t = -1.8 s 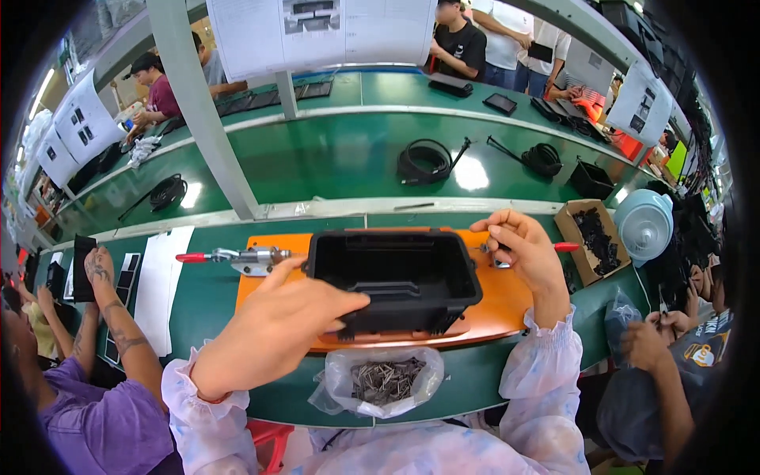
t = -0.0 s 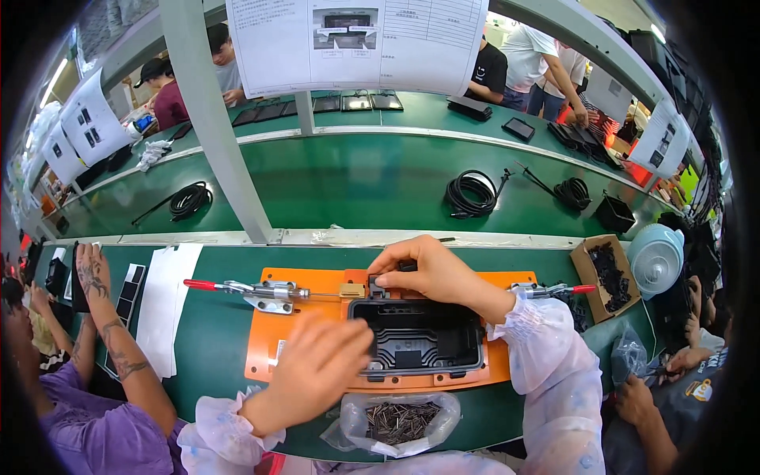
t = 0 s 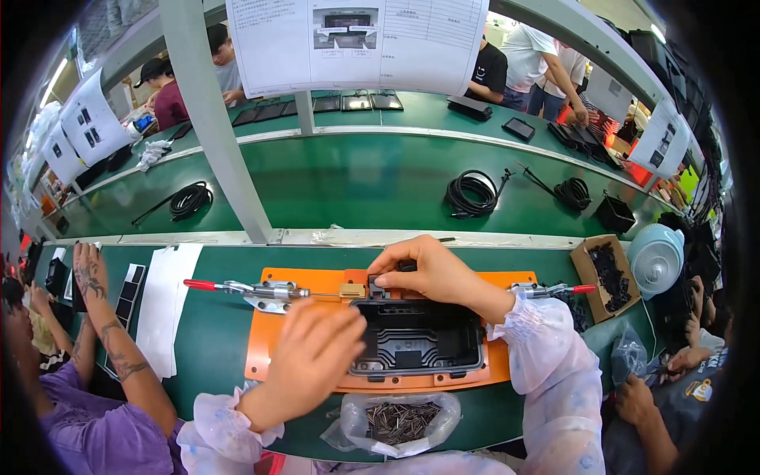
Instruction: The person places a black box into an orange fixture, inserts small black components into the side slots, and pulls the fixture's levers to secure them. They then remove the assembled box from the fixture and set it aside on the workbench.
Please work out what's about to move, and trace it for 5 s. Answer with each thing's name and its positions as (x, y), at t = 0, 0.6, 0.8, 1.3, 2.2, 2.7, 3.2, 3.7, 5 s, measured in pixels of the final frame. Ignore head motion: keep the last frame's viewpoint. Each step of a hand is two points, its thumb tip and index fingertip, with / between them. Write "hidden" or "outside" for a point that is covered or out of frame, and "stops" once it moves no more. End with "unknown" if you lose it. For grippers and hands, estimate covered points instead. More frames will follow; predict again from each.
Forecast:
small black latch clip: (407, 265) (430, 261) (471, 255) (492, 273) (475, 256) (478, 251) (454, 282) stops
left hand: (358, 353)/(363, 327) (356, 322)/(374, 296) (352, 322)/(372, 294) (352, 327)/(369, 296) (320, 309)/(341, 278) (299, 294)/(318, 260) (296, 301)/(317, 271) (360, 323)/(389, 295) (433, 322)/(440, 296)
right hand: (378, 282)/(371, 276) (418, 257)/(405, 250) (471, 259)/(454, 249) (491, 272)/(482, 250) (485, 259)/(468, 248) (481, 252)/(476, 249) (455, 289)/(457, 284) (449, 297)/(454, 292) (582, 280)/(580, 271)

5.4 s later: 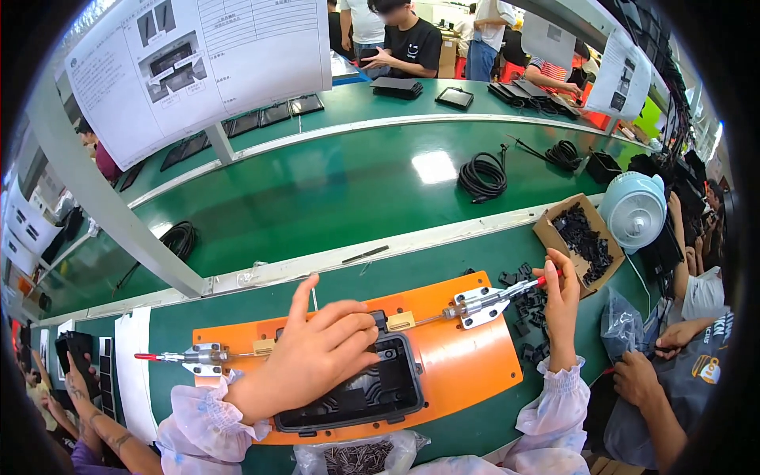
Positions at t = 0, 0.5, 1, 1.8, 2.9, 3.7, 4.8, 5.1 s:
red-handled toggle clamp lever: (541, 280) (542, 279) (557, 265) hidden (463, 300) (463, 300) (540, 257) (541, 265)
red-handled toggle clamp lever: (148, 356) (148, 356) (148, 356) (148, 356) (139, 340) hidden (153, 347) (157, 349)
left hand: (371, 361)/(374, 336) (372, 359)/(377, 335) (370, 363)/(382, 337) (349, 358)/(347, 306) (102, 332)/(113, 307) (226, 344)/(219, 315) (121, 334)/(118, 316) (133, 341)/(134, 326)
right hand: (548, 263)/(547, 251) (559, 257)/(544, 245) (578, 234)/(567, 222) (432, 299)/(422, 249) (324, 359)/(297, 341) (310, 363)/(290, 345) (560, 206)/(561, 191) (561, 235)/(557, 227)

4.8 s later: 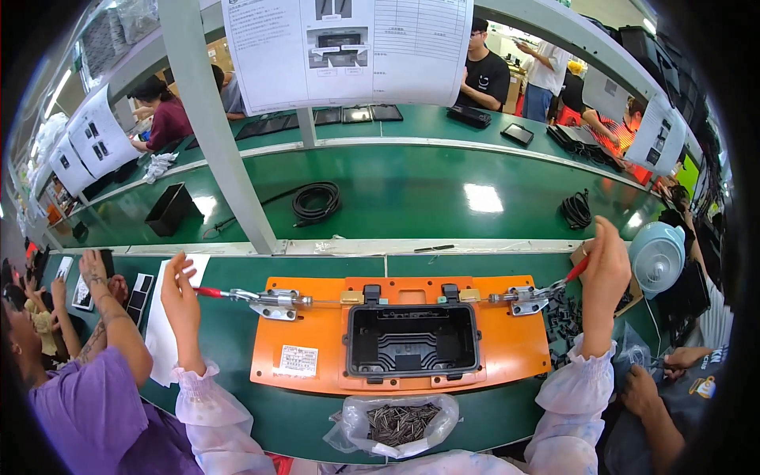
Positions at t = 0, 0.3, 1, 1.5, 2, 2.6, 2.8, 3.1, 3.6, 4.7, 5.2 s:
black plastic box: (412, 340) (412, 340) (400, 344) (415, 333) (453, 200) (449, 195) (458, 196) stops
small black latch clip: (372, 292) (372, 292) (372, 292) (373, 265) (428, 171) (431, 168) stops
small black latch clip: (450, 291) (450, 291) (450, 291) (478, 272) (481, 170) (470, 171) (490, 173) stops
red-handled toggle clamp lever: (576, 271) (573, 291) (586, 290) (586, 290) (586, 290) (586, 290) (582, 290) stops
left hand: (180, 271)/(182, 253) (190, 281)/(195, 267) (396, 448)/(418, 434) (395, 441)/(416, 426) (407, 438)/(412, 430) (403, 438)/(416, 428) (399, 440)/(416, 428) (403, 439)/(425, 424) (343, 307)/(345, 298) (456, 298)/(462, 294) (444, 304)/(457, 294)
right hand: (595, 233)/(598, 222) (592, 268)/(590, 261) (413, 390)/(408, 372) (447, 386)/(437, 361) (464, 208)/(461, 201) (458, 211)/(456, 196) (470, 220)/(471, 199) (536, 296)/(537, 281) (564, 295)/(561, 283) (546, 324)/(552, 317) (530, 316)/(533, 307)

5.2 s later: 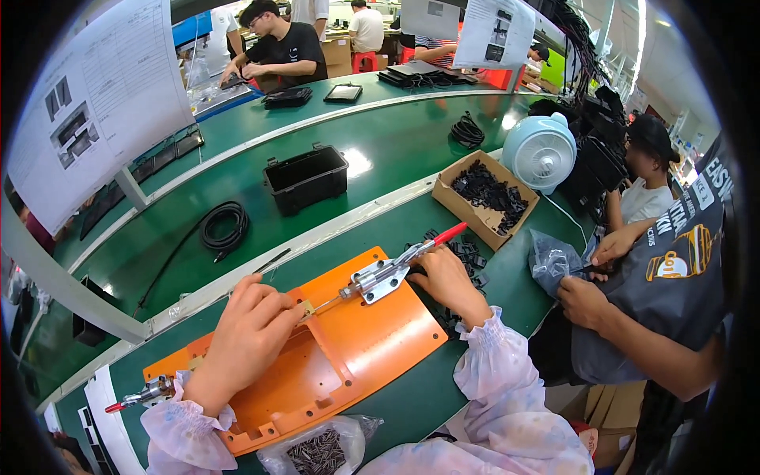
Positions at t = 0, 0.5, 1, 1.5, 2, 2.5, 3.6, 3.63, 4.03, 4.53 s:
small black latch clip: hidden hidden hidden hidden (317, 308) (299, 332) (289, 398) (289, 398) (285, 387) (297, 374)
small black latch clip: hidden hidden hidden hidden (334, 302) (319, 320) (314, 369) (314, 371) (311, 368) (320, 357)
left hand: (290, 324)/(297, 310) (280, 342)/(296, 312) (299, 412)/(299, 384) (304, 415)/(306, 395) (302, 413)/(308, 395) (305, 413)/(308, 395) (294, 405)/(276, 398) (292, 404)/(275, 400) (280, 407)/(272, 394) (286, 393)/(280, 389)
right hand: (414, 276)/(413, 265) (427, 253)/(425, 239) (431, 259)/(434, 249) (409, 267)/(400, 260) (310, 325)/(292, 309) (302, 343)/(289, 337) (292, 398)/(286, 388) (292, 399)/(286, 387) (292, 393)/(282, 387) (302, 383)/(294, 372)

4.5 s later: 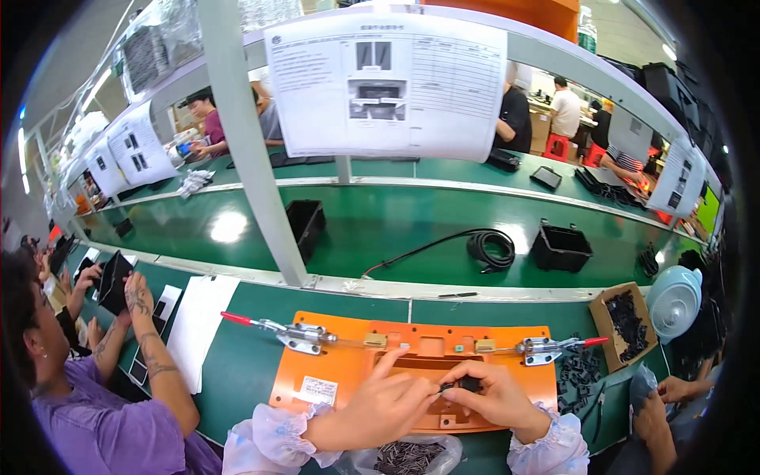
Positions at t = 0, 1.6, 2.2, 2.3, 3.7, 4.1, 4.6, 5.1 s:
black plastic box: (304, 228) (374, 238) (431, 371) (430, 374) (427, 386) stops
small black latch clip: (446, 387) (508, 330) (520, 321) (520, 321) (394, 333) stops
small black latch clip: (470, 384) hidden hidden hidden (459, 298) (493, 312) (480, 316) (495, 313)
left hand: (431, 397)/(431, 391) (334, 281)/(328, 266) (396, 420)/(410, 399) (395, 419)/(411, 398) (373, 373)/(390, 348) (377, 363)/(390, 347) stops
right hand: (444, 396)/(440, 385) (510, 329)/(502, 320) unknown

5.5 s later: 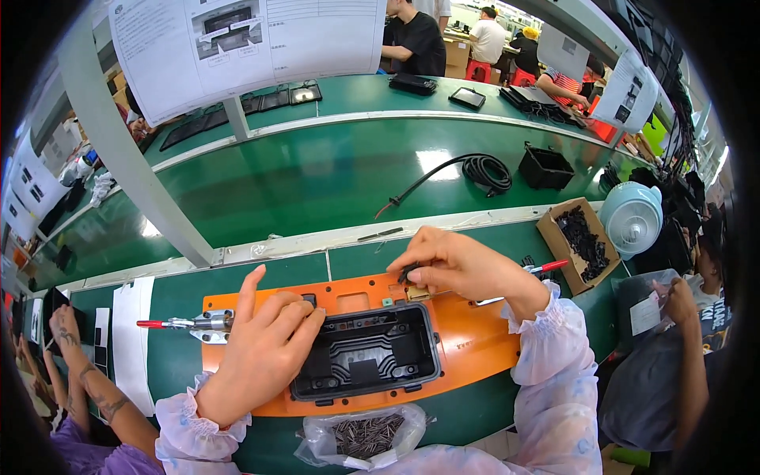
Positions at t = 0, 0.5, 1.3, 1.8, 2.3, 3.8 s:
small black latch clip: (410, 274) (391, 291) (393, 288) (393, 288) (393, 288) hidden
red-handled toggle clamp lever: (551, 266) (551, 266) (543, 267) (540, 268) (558, 248) (484, 272)
left hand: (303, 334)/(315, 316) (361, 331)/(380, 307) (370, 322)/(395, 303) (375, 324)/(392, 308) (359, 319)/(398, 305) (124, 305)/(125, 290)
right hand: (407, 279)/(398, 271) (397, 295)/(389, 283) (520, 250)/(516, 231) (559, 249)/(561, 239) (573, 217)/(568, 199) (339, 334)/(311, 310)

